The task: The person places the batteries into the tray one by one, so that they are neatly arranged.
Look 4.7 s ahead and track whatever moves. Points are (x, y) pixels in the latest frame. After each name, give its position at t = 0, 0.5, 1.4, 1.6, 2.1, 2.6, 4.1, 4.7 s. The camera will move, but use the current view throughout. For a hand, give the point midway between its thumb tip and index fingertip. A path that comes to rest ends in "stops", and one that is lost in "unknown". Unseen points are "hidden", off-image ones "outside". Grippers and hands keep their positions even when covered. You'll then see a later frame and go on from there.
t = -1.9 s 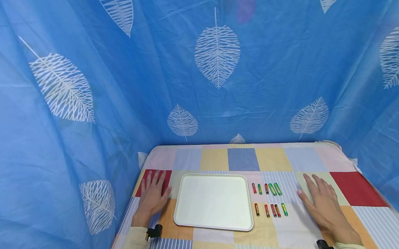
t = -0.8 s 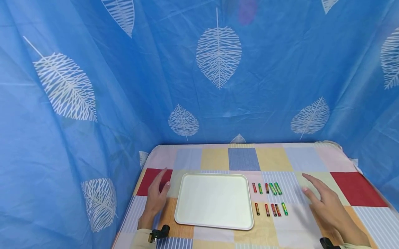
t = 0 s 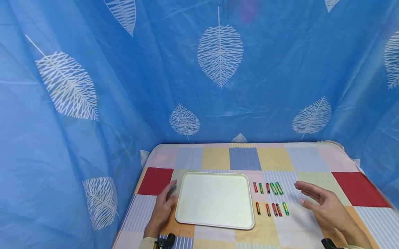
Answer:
green and yellow battery: (286, 208) (286, 208) (286, 208) (286, 208) (286, 208) (285, 208) (266, 191) (246, 184)
left hand: (178, 189) (181, 193) (181, 197) stops
right hand: (300, 192) (292, 201) (286, 206) (286, 207) (285, 208) (285, 208) (267, 191) (246, 185)

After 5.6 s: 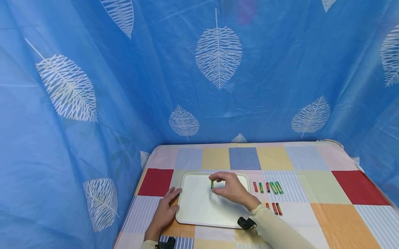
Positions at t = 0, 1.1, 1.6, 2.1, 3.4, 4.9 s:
green and yellow battery: (212, 185) (188, 194) (184, 191) stops
right hand: (211, 185) (186, 194) (183, 191) (182, 191) (190, 188) (229, 186)

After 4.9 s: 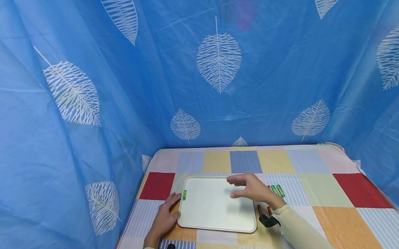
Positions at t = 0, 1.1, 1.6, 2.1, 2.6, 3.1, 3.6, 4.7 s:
red, gold and black battery: (281, 212) (281, 212) (281, 212) (281, 212) (281, 212) (281, 212) (282, 212) (270, 197)
right hand: (230, 188) (269, 196) (280, 205) (282, 209) (281, 212) (279, 212) (281, 212) (270, 197)

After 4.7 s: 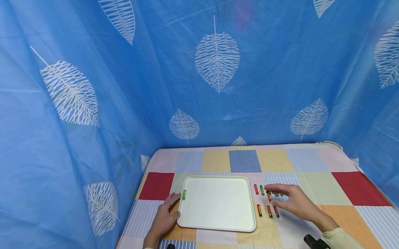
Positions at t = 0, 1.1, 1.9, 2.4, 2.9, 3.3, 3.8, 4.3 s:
red, gold and black battery: (269, 196) (224, 186) (203, 192) (194, 194) (190, 194) (189, 196) (187, 195) (185, 195)
right hand: (269, 196) (223, 186) (203, 192) (193, 193) (188, 193) (187, 194) stops

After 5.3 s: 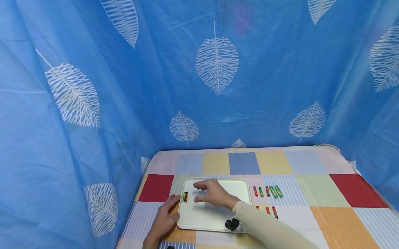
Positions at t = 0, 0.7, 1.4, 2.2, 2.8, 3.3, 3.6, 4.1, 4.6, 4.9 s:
right hand: (194, 193) (215, 187) (238, 187) (263, 195) (275, 203) (275, 207) (275, 209) (274, 212) (271, 216) (271, 215)

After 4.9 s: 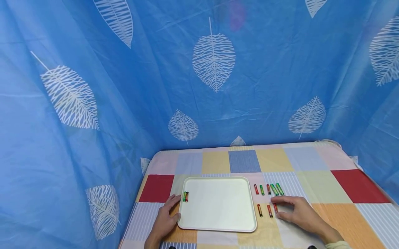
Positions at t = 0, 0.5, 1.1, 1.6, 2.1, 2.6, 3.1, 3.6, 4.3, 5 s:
red battery: (276, 207) (275, 206) (262, 198) (247, 195) (233, 194) (219, 193) (207, 191) (198, 190) (192, 195) (190, 196)
right hand: (274, 209) (274, 206) (262, 198) (246, 195) (233, 195) (218, 193) (206, 192) (196, 191) (190, 195) (188, 195)

